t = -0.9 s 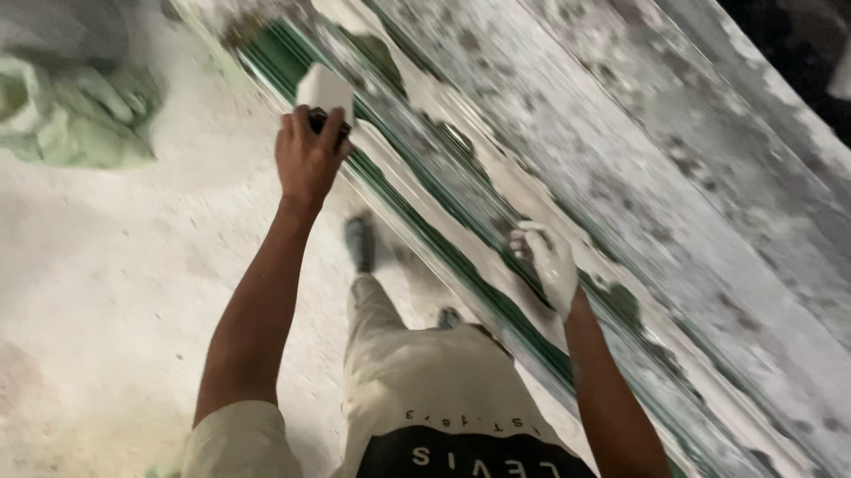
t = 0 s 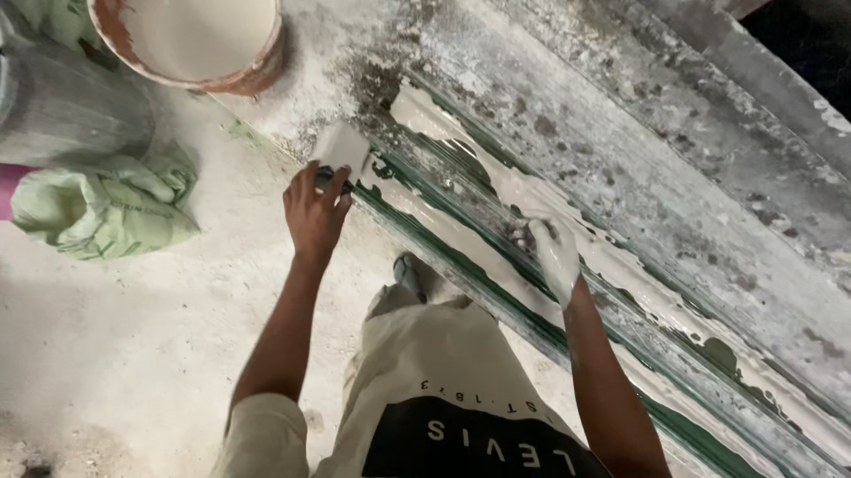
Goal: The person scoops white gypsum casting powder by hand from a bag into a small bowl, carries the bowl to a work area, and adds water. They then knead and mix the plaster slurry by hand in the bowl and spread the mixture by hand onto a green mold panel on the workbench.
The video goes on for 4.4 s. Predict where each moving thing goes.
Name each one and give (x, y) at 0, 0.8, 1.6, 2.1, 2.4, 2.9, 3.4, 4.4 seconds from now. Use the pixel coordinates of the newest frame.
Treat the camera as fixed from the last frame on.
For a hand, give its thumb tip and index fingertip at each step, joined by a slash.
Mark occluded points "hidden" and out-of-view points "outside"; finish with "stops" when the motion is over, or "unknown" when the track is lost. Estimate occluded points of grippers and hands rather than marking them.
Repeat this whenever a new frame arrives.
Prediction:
small gray rectangular plaster scoop: (339, 155) (378, 80) (323, 54) (310, 48) (310, 48) hidden hidden hidden
left hand: (345, 195)/(344, 170) (380, 134)/(381, 103) (340, 88)/(314, 80) (450, 125)/(416, 113) (455, 117)/(399, 107) (573, 210)/(520, 200) (716, 323)/(670, 316) outside
right hand: (535, 222)/(523, 222) (520, 196)/(510, 194) (429, 65)/(421, 74) (427, 104)/(414, 90) (419, 121)/(410, 103) (544, 222)/(526, 198) (714, 347)/(691, 320) outside

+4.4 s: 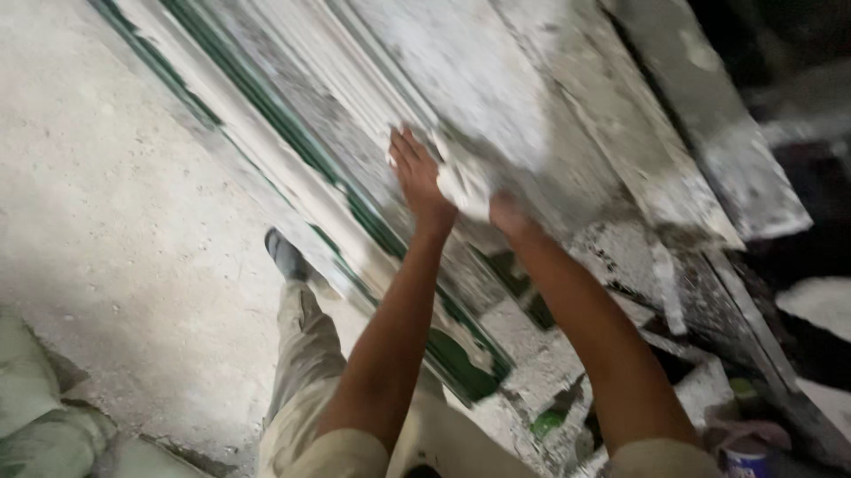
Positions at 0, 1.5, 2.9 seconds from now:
left hand: (453, 154)/(403, 126) (286, 266)/(331, 216) outside
right hand: (456, 169)/(443, 142) (485, 228)/(498, 188) outside

